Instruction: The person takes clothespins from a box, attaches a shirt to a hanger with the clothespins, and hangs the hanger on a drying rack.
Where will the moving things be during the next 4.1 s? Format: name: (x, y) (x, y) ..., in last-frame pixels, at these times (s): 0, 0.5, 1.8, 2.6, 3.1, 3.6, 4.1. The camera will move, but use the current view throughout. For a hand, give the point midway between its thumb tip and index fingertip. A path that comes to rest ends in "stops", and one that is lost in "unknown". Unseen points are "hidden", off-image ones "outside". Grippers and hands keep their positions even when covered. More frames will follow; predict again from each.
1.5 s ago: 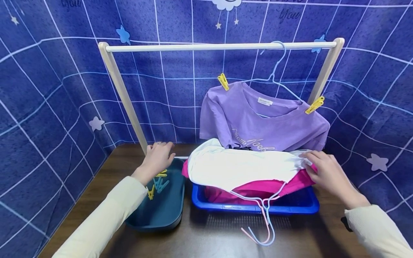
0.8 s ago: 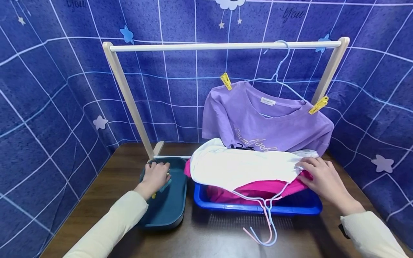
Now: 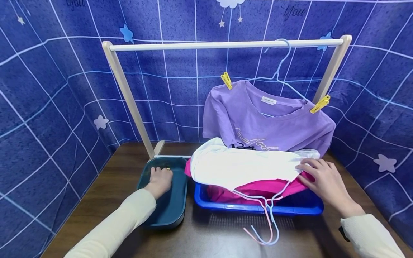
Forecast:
light blue hanger: (268, 200) (269, 194) (268, 164) (268, 155) (266, 149) (265, 144) (263, 142)
blue clothespin: hidden hidden hidden hidden hidden (177, 157) (189, 147)
left hand: (165, 179) (167, 181) (170, 181) (168, 178) (170, 170) (175, 156) (185, 147)
right hand: (293, 173) (294, 171) (293, 160) (293, 157) stops

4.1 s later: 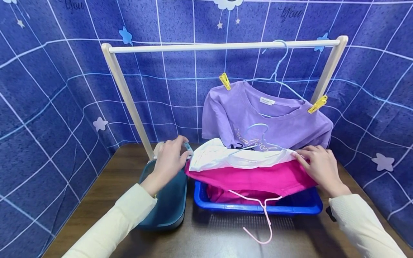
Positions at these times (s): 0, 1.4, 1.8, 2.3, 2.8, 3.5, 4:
blue clothespin: (188, 148) (213, 151) stops
left hand: (184, 147) (205, 150) (206, 150) (207, 154) (208, 153) (198, 152) (178, 155)

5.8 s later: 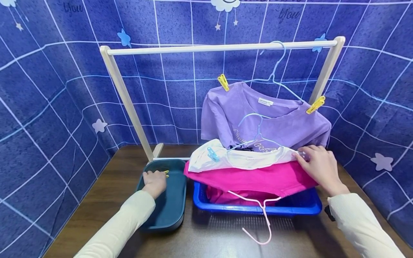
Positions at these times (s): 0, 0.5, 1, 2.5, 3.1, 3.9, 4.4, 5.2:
white T-shirt: (246, 159) (246, 159) (245, 158) (246, 159) (246, 159) (246, 159) (246, 159) (258, 159)
blue clothespin: hidden hidden hidden (176, 168) (184, 152) (202, 136) (217, 137) (250, 149)
left hand: (158, 179) (161, 176) (163, 175) (169, 165) (179, 150) (198, 136) (213, 138) (247, 151)

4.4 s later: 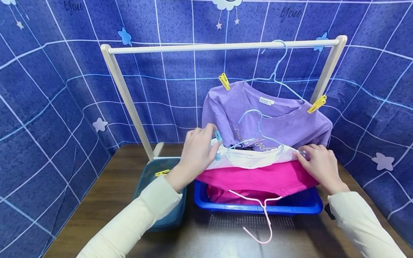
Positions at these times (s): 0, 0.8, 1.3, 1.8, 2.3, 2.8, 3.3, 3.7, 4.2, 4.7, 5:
white T-shirt: (247, 158) (258, 159) (233, 156) (240, 156) (242, 156) stops
blue clothespin: (218, 136) (251, 149) (271, 154) (285, 149) (294, 146) hidden hidden hidden hidden (299, 149) (298, 148)
left hand: (214, 138) (248, 150) (267, 154) (282, 151) (289, 145) (293, 146) (296, 145) (299, 148) (295, 149) (288, 148) (286, 149)

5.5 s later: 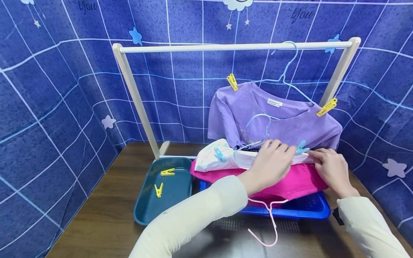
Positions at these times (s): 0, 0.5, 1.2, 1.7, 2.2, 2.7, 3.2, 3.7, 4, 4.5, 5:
white T-shirt: (246, 159) (273, 159) (254, 160) (253, 160) (254, 160) (254, 159) (255, 150) (254, 141) (253, 135) (255, 129) (255, 127)
light blue hanger: (267, 136) (266, 136) (265, 136) (265, 137) (266, 137) (268, 137) (266, 123) (264, 104) (264, 93) (264, 76) (265, 66)
blue clothespin: (219, 155) (219, 154) (219, 154) (219, 154) (219, 154) (219, 151) (216, 136) (215, 117) (214, 107) (214, 92) (213, 83)
blue clothespin: (301, 148) (301, 147) (301, 146) (301, 146) (301, 148) (302, 148) (302, 138) (302, 124) (302, 117) (304, 103) (304, 94)
left hand: (287, 155) (266, 158) (224, 147) (205, 155) (204, 164) (202, 159) (200, 143) (199, 124) (198, 114) (198, 99) (197, 88)
right hand: (308, 156) (307, 156) (305, 156) (305, 156) (302, 156) (306, 155) (308, 147) (307, 135) (308, 129) (311, 117) (310, 109)

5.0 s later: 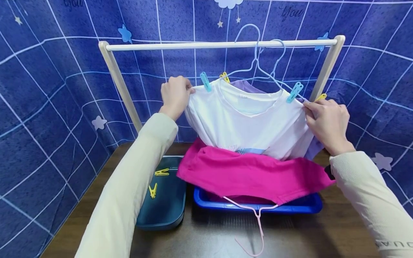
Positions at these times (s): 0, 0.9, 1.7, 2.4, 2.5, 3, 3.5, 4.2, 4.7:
light blue hanger: (256, 64) (250, 75) stops
blue clothespin: (295, 92) (288, 102) stops
left hand: (189, 87) (188, 97) (182, 103) (171, 129) (171, 134) (163, 156) (159, 171) (155, 182) (154, 185)
right hand: (301, 106) (295, 115) (306, 124) (308, 153) (306, 159) (302, 178) (301, 186) (298, 187) (297, 188)

